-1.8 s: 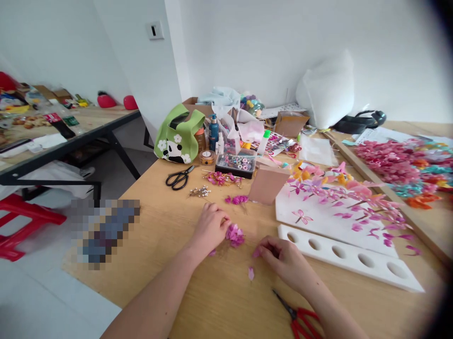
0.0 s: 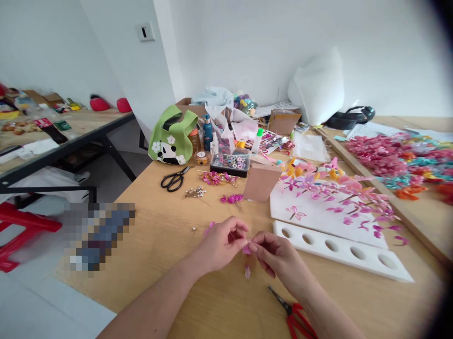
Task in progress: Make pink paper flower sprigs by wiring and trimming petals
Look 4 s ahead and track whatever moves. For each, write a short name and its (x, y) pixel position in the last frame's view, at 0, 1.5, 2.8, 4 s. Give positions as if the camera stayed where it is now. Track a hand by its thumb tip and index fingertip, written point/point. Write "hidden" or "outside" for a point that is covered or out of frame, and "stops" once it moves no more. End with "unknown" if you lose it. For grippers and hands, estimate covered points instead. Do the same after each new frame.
pink wired paper petal: (248, 244) (250, 244) (253, 234) (247, 239)
left hand: (246, 242)/(249, 236) (249, 245)/(247, 251) (242, 233)/(245, 228) (247, 242)/(247, 248)
right hand: (249, 245)/(250, 253) (254, 239)/(254, 250) (258, 232)/(261, 246) (250, 242)/(248, 245)

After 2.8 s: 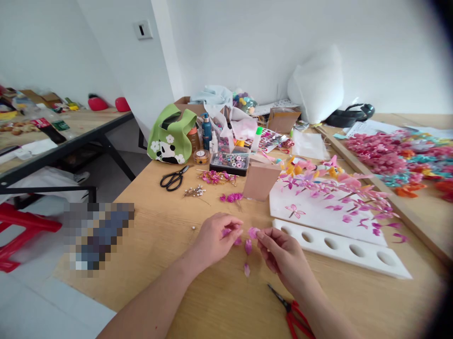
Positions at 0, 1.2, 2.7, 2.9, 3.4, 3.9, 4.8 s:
left hand: (241, 231)/(244, 226) (246, 240)/(247, 246) (242, 233)/(246, 237) (241, 233)/(248, 234) (254, 237)/(251, 241) (252, 240)/(250, 249) (253, 236)/(251, 242)
right hand: (257, 230)/(261, 244) (250, 240)/(247, 243) (258, 234)/(251, 225) (262, 230)/(254, 249) (254, 237)/(252, 246) (254, 239)/(254, 251) (264, 235)/(258, 227)

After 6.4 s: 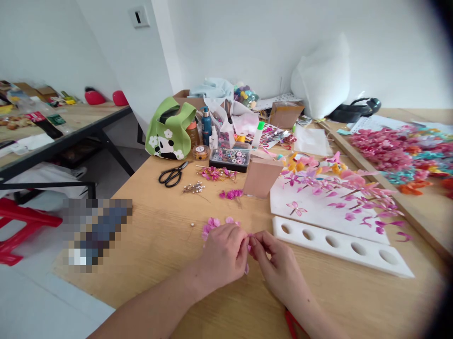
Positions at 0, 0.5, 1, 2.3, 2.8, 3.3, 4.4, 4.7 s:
pink wired paper petal: (250, 242) (254, 236) (252, 238) (255, 230) (258, 232) (255, 233) (253, 239) (251, 242)
left hand: (244, 240)/(247, 247) (252, 227)/(253, 243) (258, 237)/(250, 244) (249, 231)/(252, 241) (250, 236)/(258, 238) (250, 239)/(257, 227) (255, 236)/(248, 248) (256, 237)/(249, 249)
right hand: (251, 239)/(251, 253) (258, 236)/(254, 245) (258, 239)/(256, 250) (257, 236)/(255, 240) (258, 235)/(256, 245) (258, 240)/(254, 245) (253, 241)/(248, 239) (254, 240)/(249, 247)

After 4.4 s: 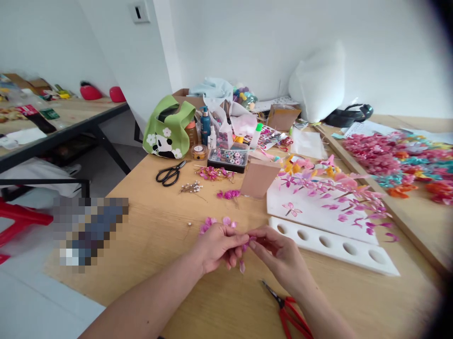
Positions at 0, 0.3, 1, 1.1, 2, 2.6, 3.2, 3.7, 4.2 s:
magenta wired paper petal: (243, 248) (243, 248) (243, 248) (243, 248) (243, 248) (236, 235) hidden hidden hidden
pink wired paper petal: (249, 239) (248, 242) (248, 238) (250, 235) (231, 238) hidden hidden hidden hidden
pale pink wired paper petal: (242, 267) (242, 267) (242, 267) (242, 267) (241, 270) (234, 253) (226, 249) stops
left hand: (252, 236)/(245, 247) (253, 237)/(245, 249) (247, 232)/(241, 245) (243, 233)/(239, 241) (189, 215)/(191, 219) (202, 219)/(199, 225) (169, 198)/(178, 209) (172, 199)/(178, 207) (173, 197)/(180, 204)
right hand: (249, 241)/(245, 239) (251, 240)/(246, 246) (255, 238)/(248, 241) (256, 236)/(248, 233) (245, 259)/(251, 261) (242, 234)/(238, 236) (228, 243)/(233, 256) unknown

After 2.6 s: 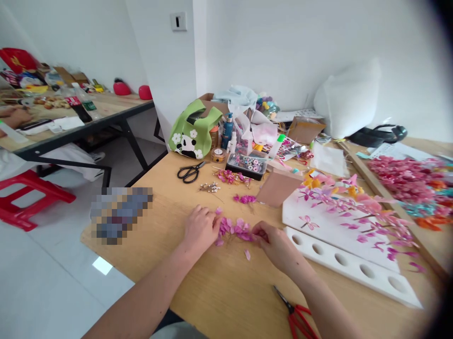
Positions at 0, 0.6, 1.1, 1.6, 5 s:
pale pink wired paper petal: (248, 254) (241, 248) stops
left hand: (221, 217)/(216, 223) (194, 194)/(199, 205) (197, 195)/(199, 204) (197, 193)/(200, 201) (209, 200)/(210, 211)
right hand: (257, 238)/(253, 239) (243, 244)/(248, 257) unknown

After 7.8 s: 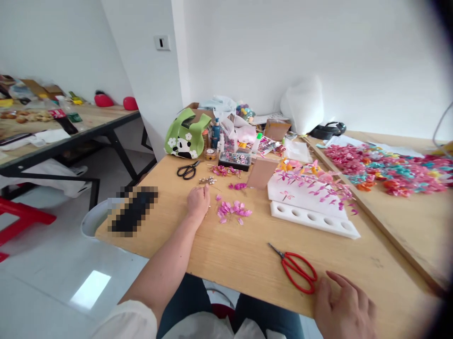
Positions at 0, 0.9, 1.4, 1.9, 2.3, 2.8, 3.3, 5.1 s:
pearl bead stamen on wire: hidden (208, 205) (208, 197) (207, 192) (207, 192) (207, 192) hidden (230, 181)
left hand: (206, 185)/(208, 194) (209, 203)/(205, 206) (207, 198)/(206, 200) (206, 192)/(206, 194) (207, 192)/(204, 193) (206, 193)/(203, 188) unknown

